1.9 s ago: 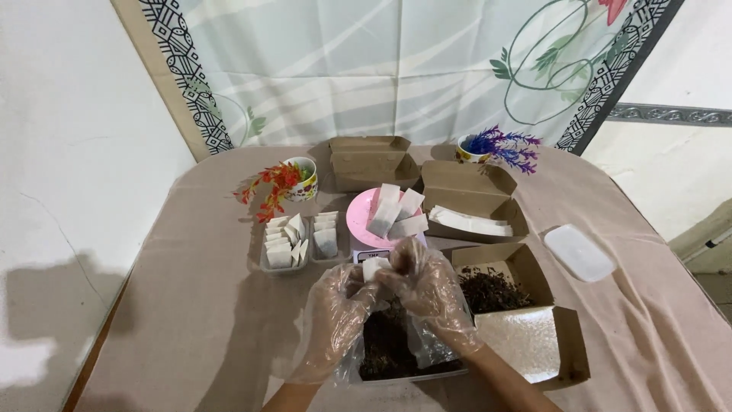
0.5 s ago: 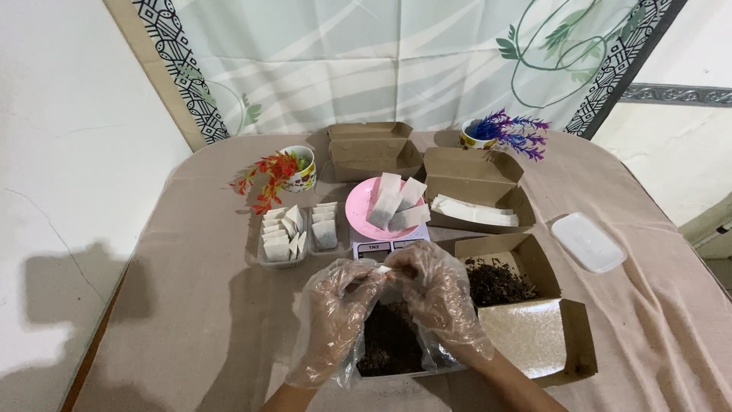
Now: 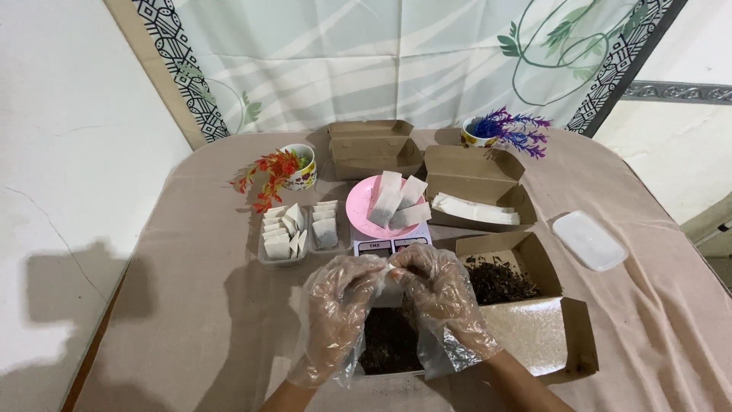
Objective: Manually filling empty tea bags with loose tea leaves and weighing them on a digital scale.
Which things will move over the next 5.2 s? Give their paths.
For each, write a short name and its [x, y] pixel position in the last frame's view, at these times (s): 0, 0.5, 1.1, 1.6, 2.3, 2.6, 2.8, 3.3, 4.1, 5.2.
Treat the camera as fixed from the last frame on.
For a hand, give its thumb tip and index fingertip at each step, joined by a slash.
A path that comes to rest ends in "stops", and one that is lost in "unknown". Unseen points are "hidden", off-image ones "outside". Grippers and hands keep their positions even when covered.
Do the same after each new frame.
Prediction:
white filled tea bag: [388, 285] [388, 283] [387, 278] [390, 282] [393, 282] [365, 234] [317, 220] [313, 218] [324, 208] [324, 208]
white filled tea bag: [390, 188] [390, 188] [390, 188] [390, 188] [390, 188] [390, 188] [390, 188] [390, 188] [390, 191] [377, 258]
left hand: [382, 275]/[382, 265] [383, 277]/[380, 268] [387, 280]/[384, 265] [388, 280]/[382, 281] [392, 292]/[390, 271] [352, 272]/[357, 269] [302, 246]/[314, 248] [302, 245]/[302, 247] [299, 252]/[310, 254] [374, 285]/[365, 250]
right hand: [392, 266]/[389, 267] [390, 265]/[387, 267] [392, 272]/[393, 264] [408, 270]/[401, 264] [415, 272]/[416, 255] [391, 231]/[373, 227] [327, 227]/[331, 228] [317, 218]/[321, 210] [397, 182]/[399, 182] [388, 238]/[387, 248]

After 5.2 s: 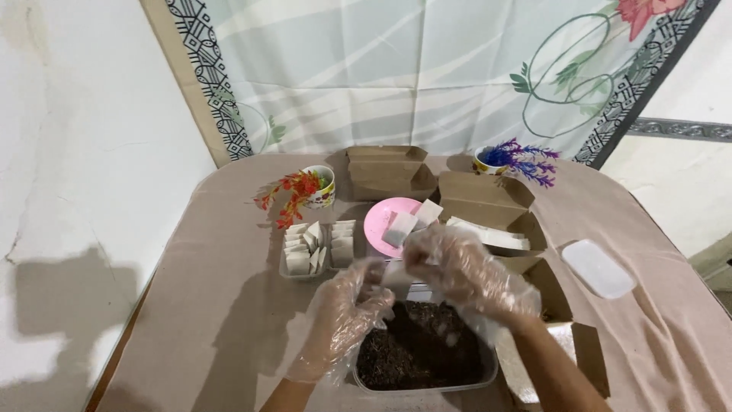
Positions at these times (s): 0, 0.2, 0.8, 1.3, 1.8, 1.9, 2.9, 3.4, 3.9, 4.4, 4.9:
white filled tea bag: [396, 274] [392, 277] [388, 280] [398, 290] [405, 302] [409, 305] [415, 301] [418, 304] [428, 298] [413, 300] [426, 298]
left hand: [391, 299]/[384, 265] [374, 288]/[379, 295] [365, 343]/[350, 279] [332, 295]/[375, 282] [341, 300]/[364, 268] [341, 301]/[370, 275] [402, 298]/[398, 290] [395, 293]/[396, 285] [334, 297]/[372, 273] [402, 301]/[397, 293] [396, 301]/[396, 296]
right hand: [408, 255]/[407, 264] [402, 287]/[405, 257] [402, 287]/[400, 270] [398, 285]/[394, 281] [403, 295]/[404, 283] [402, 292]/[404, 282] [417, 288]/[408, 285] [415, 307]/[409, 288] [409, 289]/[410, 283] [438, 294]/[417, 288] [405, 284]/[412, 289]

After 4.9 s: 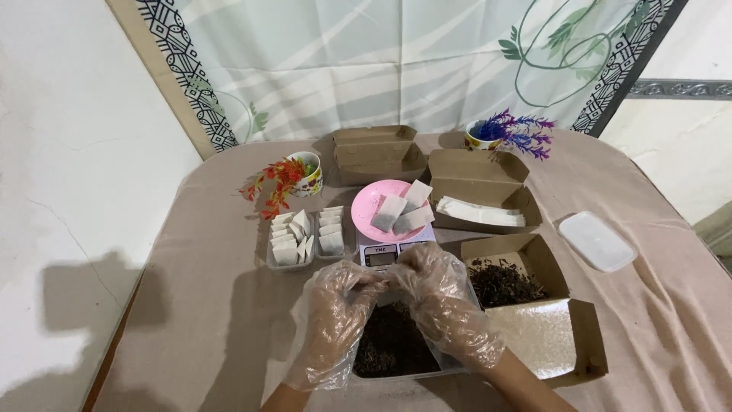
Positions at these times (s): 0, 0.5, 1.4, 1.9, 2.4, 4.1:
white filled tea bag: [390, 284] [386, 285] [321, 235] [330, 237] [330, 245] [330, 245]
white filled tea bag: [389, 212] [389, 212] [389, 212] [389, 212] hidden [387, 267]
left hand: [380, 286]/[379, 281] [394, 295]/[390, 282] [296, 239]/[296, 247] [284, 239]/[287, 250] [286, 240]/[290, 245] [390, 288]/[394, 286]
right hand: [392, 268]/[399, 273] [385, 279]/[394, 271] [339, 228]/[341, 236] [349, 243]/[340, 230] [377, 212]/[365, 206] [395, 266]/[393, 239]

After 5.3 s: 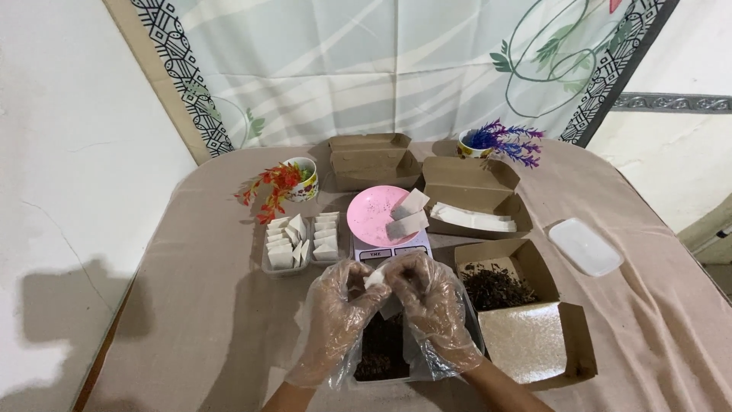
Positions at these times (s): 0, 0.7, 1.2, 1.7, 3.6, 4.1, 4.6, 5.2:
left hand: [387, 285]/[374, 280] [383, 281]/[381, 281] [356, 285]/[368, 270] [371, 279]/[366, 262] [363, 293]/[344, 261] [385, 286]/[387, 271] [384, 284]/[385, 276] [381, 285]/[381, 282]
right hand: [389, 277]/[389, 274] [388, 274]/[389, 271] [387, 277]/[387, 267] [386, 278]/[384, 277] [425, 290]/[410, 284] [398, 316]/[411, 263] [415, 293]/[407, 277] [399, 288]/[399, 271]

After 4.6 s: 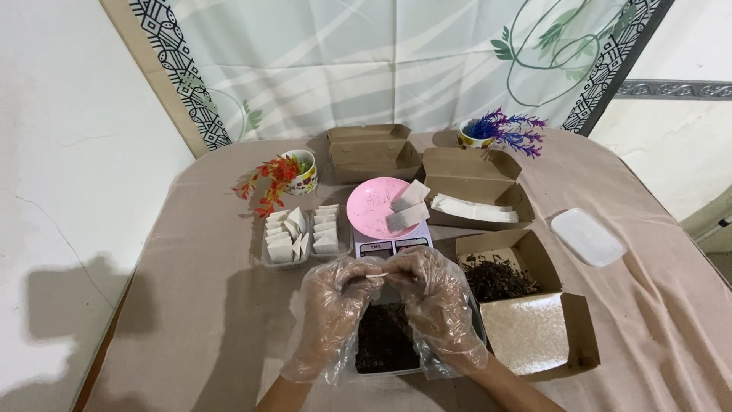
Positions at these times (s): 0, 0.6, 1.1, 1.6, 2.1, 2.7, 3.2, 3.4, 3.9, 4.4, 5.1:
white filled tea bag: [382, 283] [385, 277] [375, 272] [333, 215] [333, 214] [324, 212] [337, 216] [337, 216] [337, 216] hidden hidden
white filled tea bag: [409, 197] [409, 197] [409, 197] [409, 197] [409, 197] [409, 197] [409, 197] [409, 197] [404, 190] [375, 246] [374, 257]
left hand: [382, 280]/[383, 271] [379, 281]/[380, 277] [359, 283]/[380, 271] [315, 251]/[332, 246] [326, 257]/[327, 244] [327, 254]/[319, 253] [298, 253]/[307, 257] [312, 256]/[322, 254] [354, 276]/[325, 244] [375, 269]/[370, 249] [378, 270]/[374, 280]
right hand: [415, 287]/[406, 271] [399, 283]/[398, 266] [387, 252]/[390, 258] [334, 203]/[340, 214] [340, 202]/[317, 208] [333, 205]/[340, 206] [361, 180]/[350, 184] [406, 179]/[409, 168] [423, 178]/[415, 185] [384, 232]/[381, 232] [382, 259]/[386, 254]

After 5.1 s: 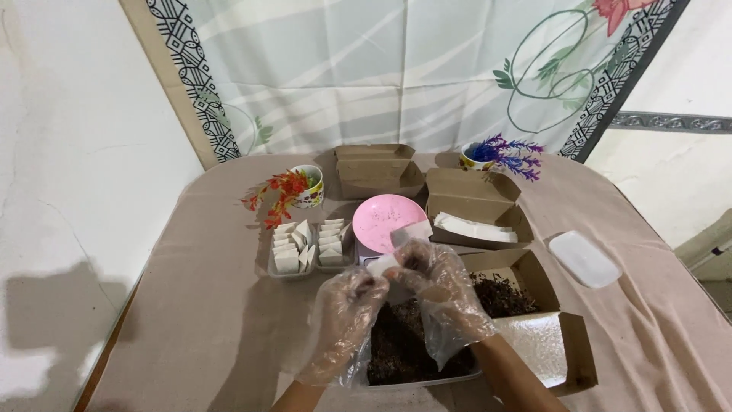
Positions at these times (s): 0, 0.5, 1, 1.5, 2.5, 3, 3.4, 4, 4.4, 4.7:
white filled tea bag: [383, 269] [389, 282] [388, 286] [392, 287] [386, 284] [389, 286] [385, 289] [386, 286] [367, 259] [333, 233]
left hand: [385, 282]/[381, 292] [377, 281]/[383, 286] [382, 282]/[386, 279] [375, 277]/[371, 270] [337, 282]/[370, 270] [383, 289]/[380, 269] [374, 290]/[381, 277] [385, 295]/[390, 281] [356, 288]/[370, 289] [319, 257]/[317, 254]
right hand: [388, 272]/[393, 268] [399, 272]/[395, 263] [407, 277]/[398, 263] [390, 274]/[389, 273] [419, 283]/[399, 266] [387, 279]/[389, 272] [398, 282]/[395, 272] [395, 280]/[393, 286] [383, 246]/[387, 240] [352, 213]/[352, 219]

